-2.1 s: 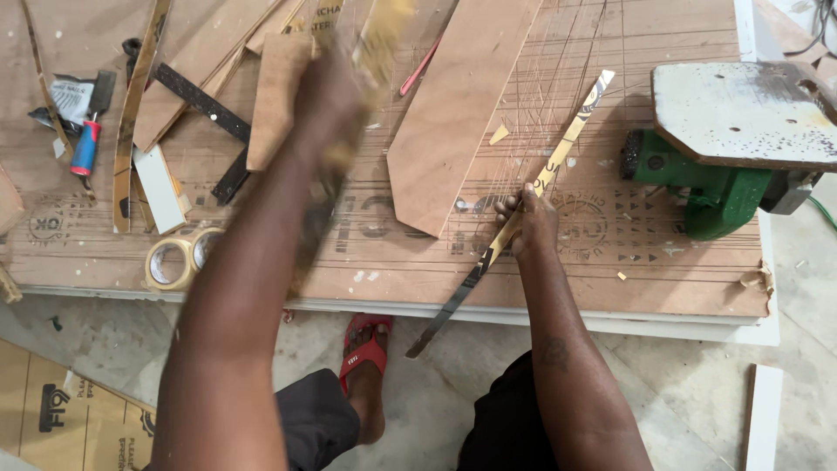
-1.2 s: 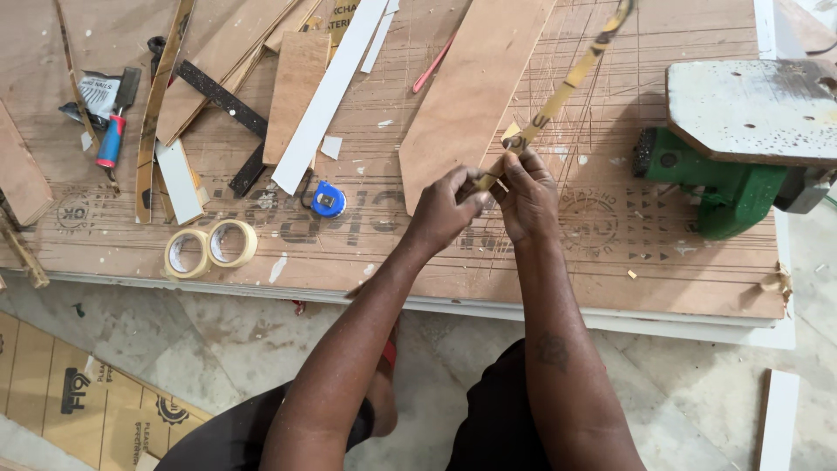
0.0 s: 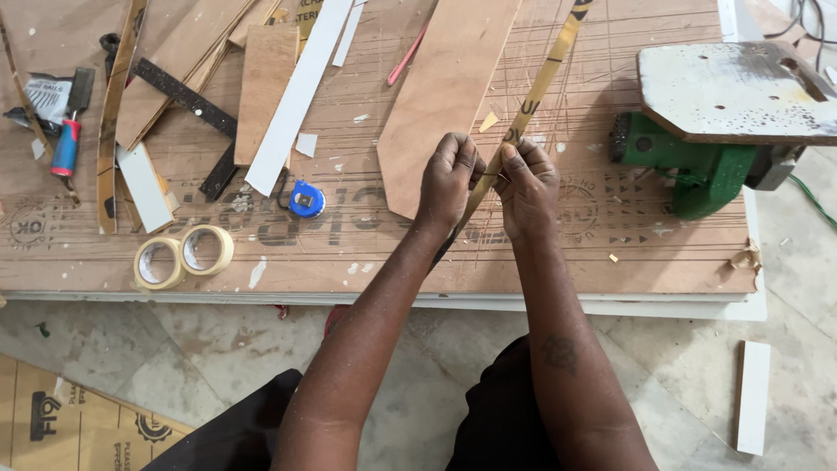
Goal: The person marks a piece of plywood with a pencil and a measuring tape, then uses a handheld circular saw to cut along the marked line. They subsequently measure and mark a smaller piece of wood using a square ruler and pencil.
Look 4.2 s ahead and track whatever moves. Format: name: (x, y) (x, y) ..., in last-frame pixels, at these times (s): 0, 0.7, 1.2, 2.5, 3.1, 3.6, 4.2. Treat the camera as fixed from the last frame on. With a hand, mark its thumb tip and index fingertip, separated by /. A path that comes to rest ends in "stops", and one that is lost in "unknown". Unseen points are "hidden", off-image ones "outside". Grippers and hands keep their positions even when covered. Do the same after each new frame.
narrow laminate strip, white with yellow printed backing: (507, 147) (485, 143) (476, 144) (532, 134) (549, 122) (550, 127) (538, 121)
left hand: (474, 142)/(479, 153) (469, 159)/(468, 165) (465, 168)/(455, 166) (491, 221)/(491, 211) (321, 202)/(332, 190) (161, 214)/(176, 208) (267, 197)/(271, 187)
right hand: (510, 149)/(509, 145) (486, 156)/(487, 152) (477, 161)/(478, 154) (498, 173)/(498, 171) (504, 175)/(513, 186) (501, 189)/(516, 183) (504, 183)/(509, 182)

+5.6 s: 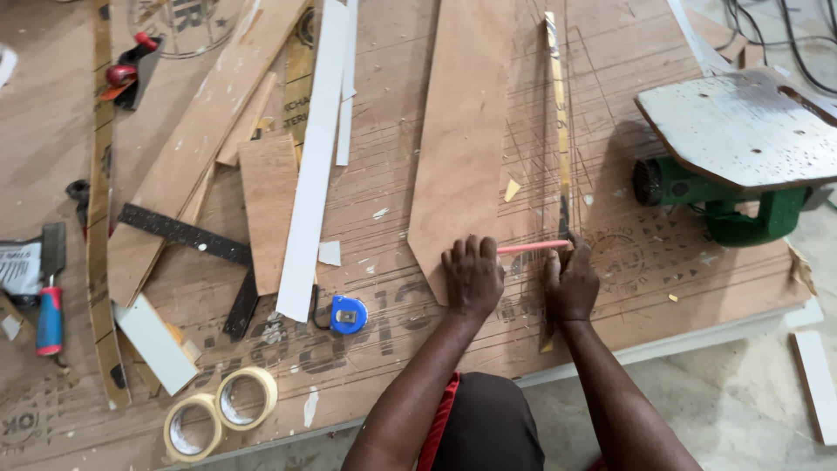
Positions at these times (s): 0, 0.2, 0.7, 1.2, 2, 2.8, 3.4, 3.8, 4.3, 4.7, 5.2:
narrow laminate strip, white with yellow printed backing: (564, 181) (557, 182) (545, 184) (545, 187) (547, 187) (562, 196) (555, 187) (567, 195) (627, 195) (615, 215) (571, 208)
red pencil: (526, 247) (482, 235) (337, 206) (229, 273) (151, 296) (325, 240) (204, 208) (272, 131) (450, 190) (436, 274) (344, 305)
black try square: (213, 246) (213, 246) (213, 246) (213, 246) (119, 279) (462, 242) (462, 242) (462, 242) (462, 242) (471, 244) (384, 265)
small rectangular plywood piece: (269, 212) (269, 212) (269, 212) (269, 212) (269, 212) (269, 212) (255, 201) (338, 175) (573, 272) stops
long plywood board with pointed end: (466, 124) (432, 111) (369, 130) (398, 124) stops
left hand: (497, 260)/(490, 251) (453, 246)/(447, 233) (339, 239)/(331, 228) (238, 292)/(220, 291) (194, 319)/(150, 318) (337, 249)/(327, 237) (243, 235)/(215, 237) (290, 174)/(253, 171) (463, 221)/(442, 220) (432, 300)/(423, 273) (324, 321)/(323, 295)
right hand: (553, 255)/(571, 235) (545, 255)/(565, 236) (536, 258)/(554, 239) (535, 261)/(552, 242) (534, 258)/(552, 240) (553, 255)/(556, 239) (552, 251)/(558, 235) (573, 248)/(578, 224) (630, 230)/(629, 205) (620, 244)/(606, 222) (588, 259)/(566, 237)

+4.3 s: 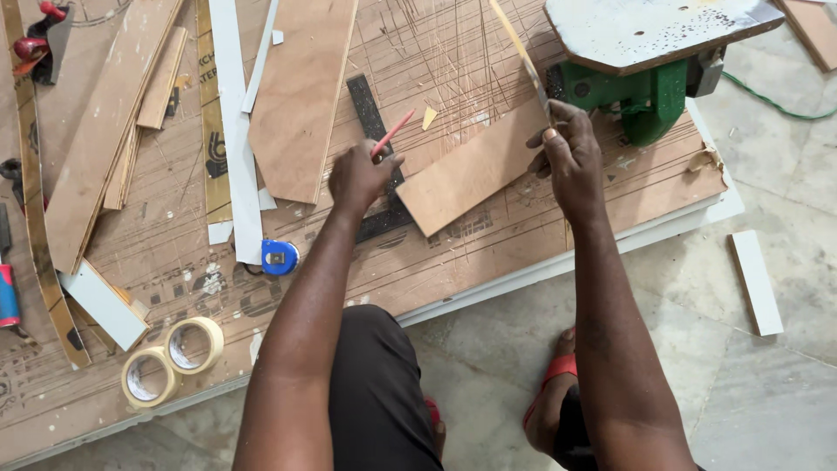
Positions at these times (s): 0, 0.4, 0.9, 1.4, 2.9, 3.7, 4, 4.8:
narrow laminate strip, white with yellow printed backing: (543, 98) (539, 123) (491, 122) (429, 117) (151, 170) (265, 166) (291, 172) (279, 176)
red pencil: (391, 135) (392, 221) (306, 265) (247, 260) (134, 182) (253, 150) (272, 167) (263, 163)
black try square: (381, 154) (391, 174) (312, 208) (218, 232) (195, 231) stops
left hand: (402, 161)/(384, 164) (386, 243)/(372, 219) (284, 279)/(276, 254) (246, 268)/(237, 263) (183, 146)/(193, 164) (275, 159)/(281, 180) (291, 179)/(293, 189) (281, 185)/(277, 184)
right hand: (551, 133)/(548, 108) (548, 151)/(533, 133) (515, 171)/(495, 154) (482, 190)/(479, 165) (479, 47)/(455, 4) outside outside outside

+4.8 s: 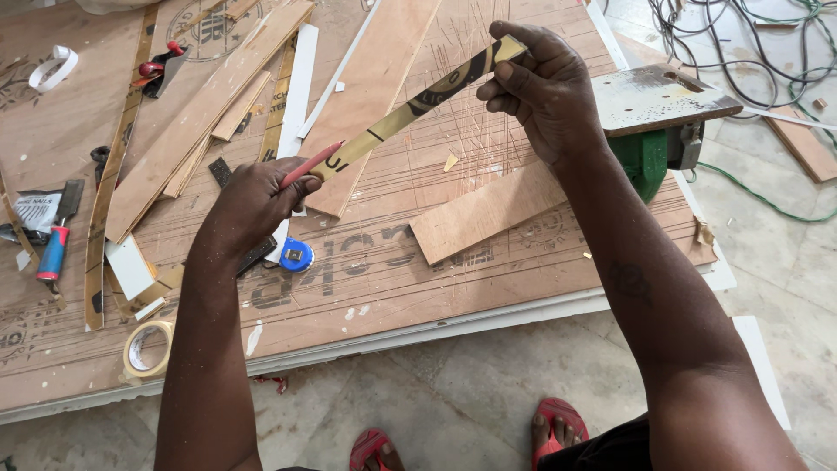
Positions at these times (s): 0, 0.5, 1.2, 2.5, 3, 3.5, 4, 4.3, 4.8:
narrow laminate strip, white with yellow printed backing: (320, 170) (312, 172) (312, 209) (335, 226) (350, 224) (342, 225) (342, 234) stops
red pencil: (307, 166) (306, 166) (350, 188) (321, 238) (299, 278) (308, 294) stops
black try square: (230, 190) (230, 190) (230, 190) (230, 190) (230, 190) (230, 190) (230, 190) (230, 190) (100, 274)
left hand: (318, 182)/(314, 184) (312, 179)/(306, 167) (345, 199)/(337, 199) (314, 249)/(307, 250) (294, 283)/(273, 271) (302, 271)/(260, 236) (245, 266)/(231, 253) (230, 291)/(211, 270) (180, 309)/(155, 293)
right hand: (503, 64)/(496, 28) (501, 70)/(494, 31) (501, 160)/(494, 156) (506, 191)/(499, 185) (512, 196)/(505, 186) (485, 188)/(489, 181) (334, 303)/(311, 293) (338, 307)/(326, 302) (343, 305)/(326, 296)

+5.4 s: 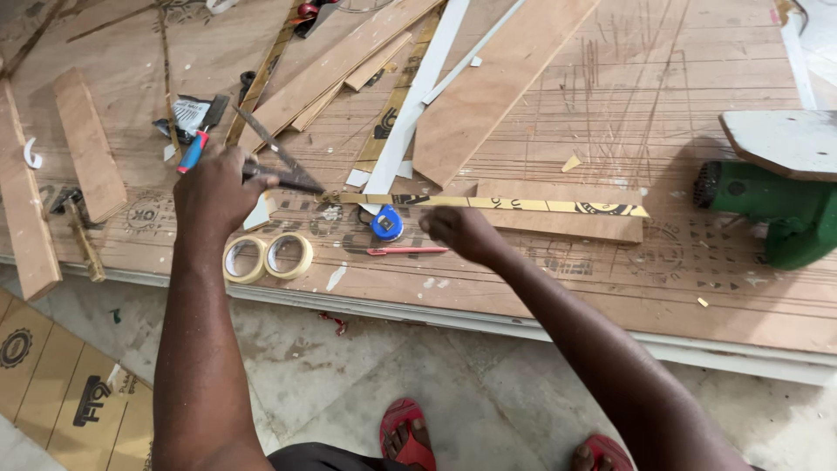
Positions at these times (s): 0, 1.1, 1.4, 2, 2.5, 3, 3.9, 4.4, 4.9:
narrow laminate strip, white with yellow printed backing: (484, 203) (467, 197) (467, 192) (471, 191) (483, 200) (485, 201) (479, 203) stops
black try square: (279, 154) (744, 84) (738, 94) (706, 94) (682, 179) (653, 187) (635, 175) (637, 172) (630, 172)
left hand: (275, 179)/(244, 165) (553, 205)/(549, 192) (549, 196)/(552, 199) (568, 216)/(566, 205) (585, 218)/(586, 209) (598, 220)/(610, 215) (582, 251)/(599, 215) (576, 246)/(601, 214) (578, 227)/(607, 210)
right hand: (425, 225)/(434, 231) (726, 111)/(709, 117) (722, 119)/(709, 126) (701, 136)/(690, 141) (675, 240)/(674, 235) (634, 250)/(619, 252) (625, 237)/(604, 250) (624, 236)/(601, 246) (627, 227)/(601, 240)

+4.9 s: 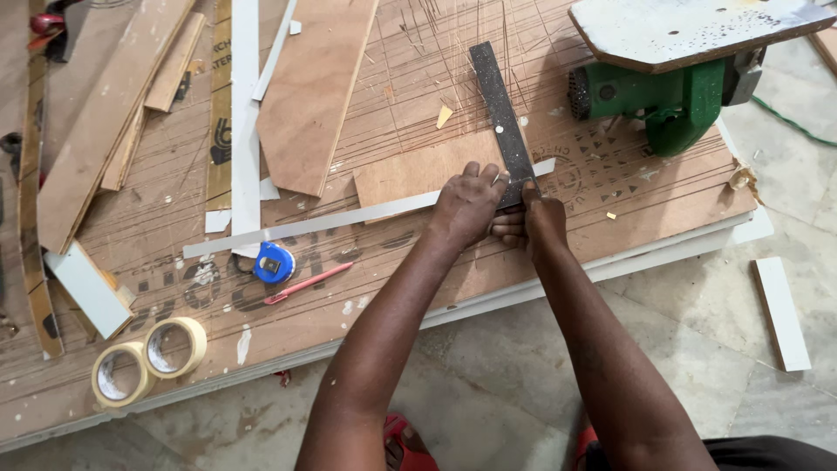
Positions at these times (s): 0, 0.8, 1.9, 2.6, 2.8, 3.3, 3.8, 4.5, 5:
red pencil: (309, 283) (309, 283) (573, 61) (555, 171) (524, 206) (524, 197) (523, 196) (625, 98) (604, 120)
black try square: (509, 135) (506, 126) (501, 135) (500, 131) (504, 132) (506, 130) (506, 129) (497, 114) (498, 115)
left hand: (482, 198)/(504, 171) (514, 182)/(518, 169) (507, 190)/(507, 189) (504, 193)/(511, 170) (504, 192)/(514, 170) (504, 197)/(516, 170) (510, 190)/(516, 168) (479, 170)/(501, 153) (480, 168)/(503, 154)
right hand: (527, 183)/(507, 204) (489, 162)/(515, 170) (545, 119)/(555, 114) (541, 176)/(538, 166) (538, 183)/(536, 167) (540, 176)/(543, 168) (543, 176)/(542, 165) (564, 122)/(558, 122) (547, 134)/(549, 126)

